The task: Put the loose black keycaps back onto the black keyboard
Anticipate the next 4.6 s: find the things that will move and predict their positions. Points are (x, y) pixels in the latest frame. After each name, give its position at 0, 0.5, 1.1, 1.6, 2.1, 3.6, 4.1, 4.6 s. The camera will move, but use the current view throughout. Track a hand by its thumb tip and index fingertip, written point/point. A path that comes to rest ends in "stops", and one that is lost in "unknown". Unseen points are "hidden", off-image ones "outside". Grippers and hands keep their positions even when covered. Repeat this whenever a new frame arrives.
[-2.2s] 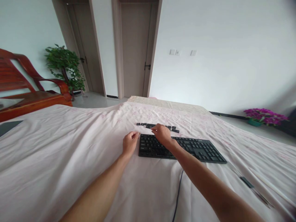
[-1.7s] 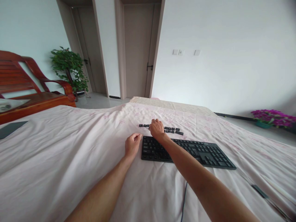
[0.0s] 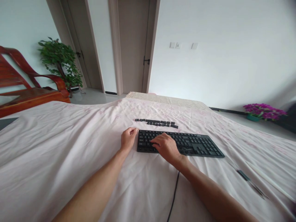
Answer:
small black keycap: (148, 123) (148, 123) (148, 123) (148, 123) (149, 123) (158, 145) stops
right hand: (154, 144)/(151, 142) (153, 145)/(152, 144) (155, 146)/(153, 148) (160, 140)/(152, 140) (149, 122)/(150, 122) (158, 145)/(157, 144) (158, 146)/(156, 146) (163, 150)/(158, 150)

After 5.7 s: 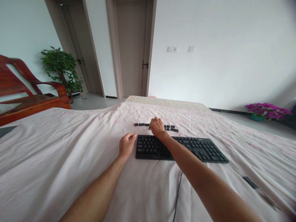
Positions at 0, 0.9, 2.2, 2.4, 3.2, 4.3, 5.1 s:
small black keycap: (150, 128) (161, 150) (160, 152) (160, 153) hidden hidden hidden
small black keycap: (154, 128) (154, 128) (154, 128) (154, 128) (154, 129) (163, 148) (164, 152)
right hand: (151, 126)/(152, 127) (161, 149)/(160, 148) (164, 155)/(161, 156) (166, 155)/(162, 157) (155, 126)/(155, 127) (165, 147)/(163, 146) (164, 152)/(165, 155)

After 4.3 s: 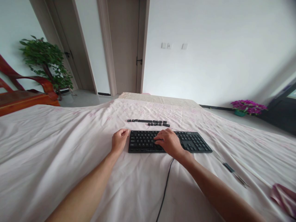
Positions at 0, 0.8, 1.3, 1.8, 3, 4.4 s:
small black keycap: (149, 124) (149, 124) (149, 124) (149, 124) (149, 124) (158, 138)
right hand: (156, 140)/(154, 139) (155, 146)/(156, 148) (157, 147)/(156, 149) (165, 140)/(156, 139) (150, 122)/(150, 123) (159, 137)/(157, 136)

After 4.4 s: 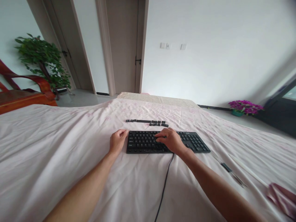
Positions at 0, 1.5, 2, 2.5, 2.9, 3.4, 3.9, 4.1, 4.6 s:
small black keycap: (156, 139) (157, 146) hidden hidden hidden hidden hidden hidden hidden
small black keycap: (150, 125) (150, 125) (150, 125) (150, 124) (150, 123) (162, 144) (161, 145) stops
right hand: (157, 137)/(155, 136) (161, 151)/(158, 151) (158, 127)/(156, 127) (151, 123)/(152, 124) (151, 122)/(150, 123) (163, 144)/(161, 142) (162, 146)/(160, 145) (161, 146)/(162, 147) (166, 150)/(163, 149)

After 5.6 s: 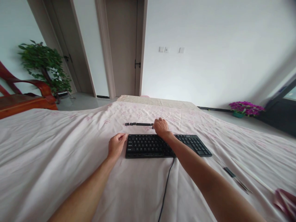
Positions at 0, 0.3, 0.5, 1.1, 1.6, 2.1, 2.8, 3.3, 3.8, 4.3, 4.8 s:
small black keycap: (153, 127) (153, 127) (152, 127) (166, 148) (165, 150) (164, 150) hidden hidden hidden hidden hidden
small black keycap: (156, 128) (156, 128) (156, 128) (156, 128) (156, 128) (156, 128) (156, 128) (156, 127) (155, 127) (170, 146) (170, 149)
right hand: (154, 125)/(155, 127) (154, 126)/(153, 128) (153, 126)/(152, 127) (167, 149)/(165, 147) (165, 150)/(163, 150) (167, 151)/(164, 151) (167, 135)/(162, 135) (157, 126)/(157, 127) (155, 126)/(156, 127) (170, 146)/(168, 144) (170, 151)/(169, 151)

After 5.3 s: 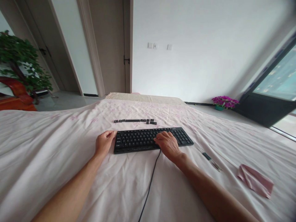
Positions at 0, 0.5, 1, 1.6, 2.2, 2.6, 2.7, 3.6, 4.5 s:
small black keycap: (148, 123) (148, 123) (148, 123) (148, 123) (147, 122) (147, 122) (146, 121) (159, 141) (159, 141)
right hand: (156, 142)/(155, 142) (156, 142)/(156, 143) (158, 144)/(155, 142) (159, 131)/(154, 131) (148, 122)/(148, 122) (147, 121)/(148, 122) (148, 122)/(148, 122) (159, 141)/(157, 140) (159, 142)/(158, 142)

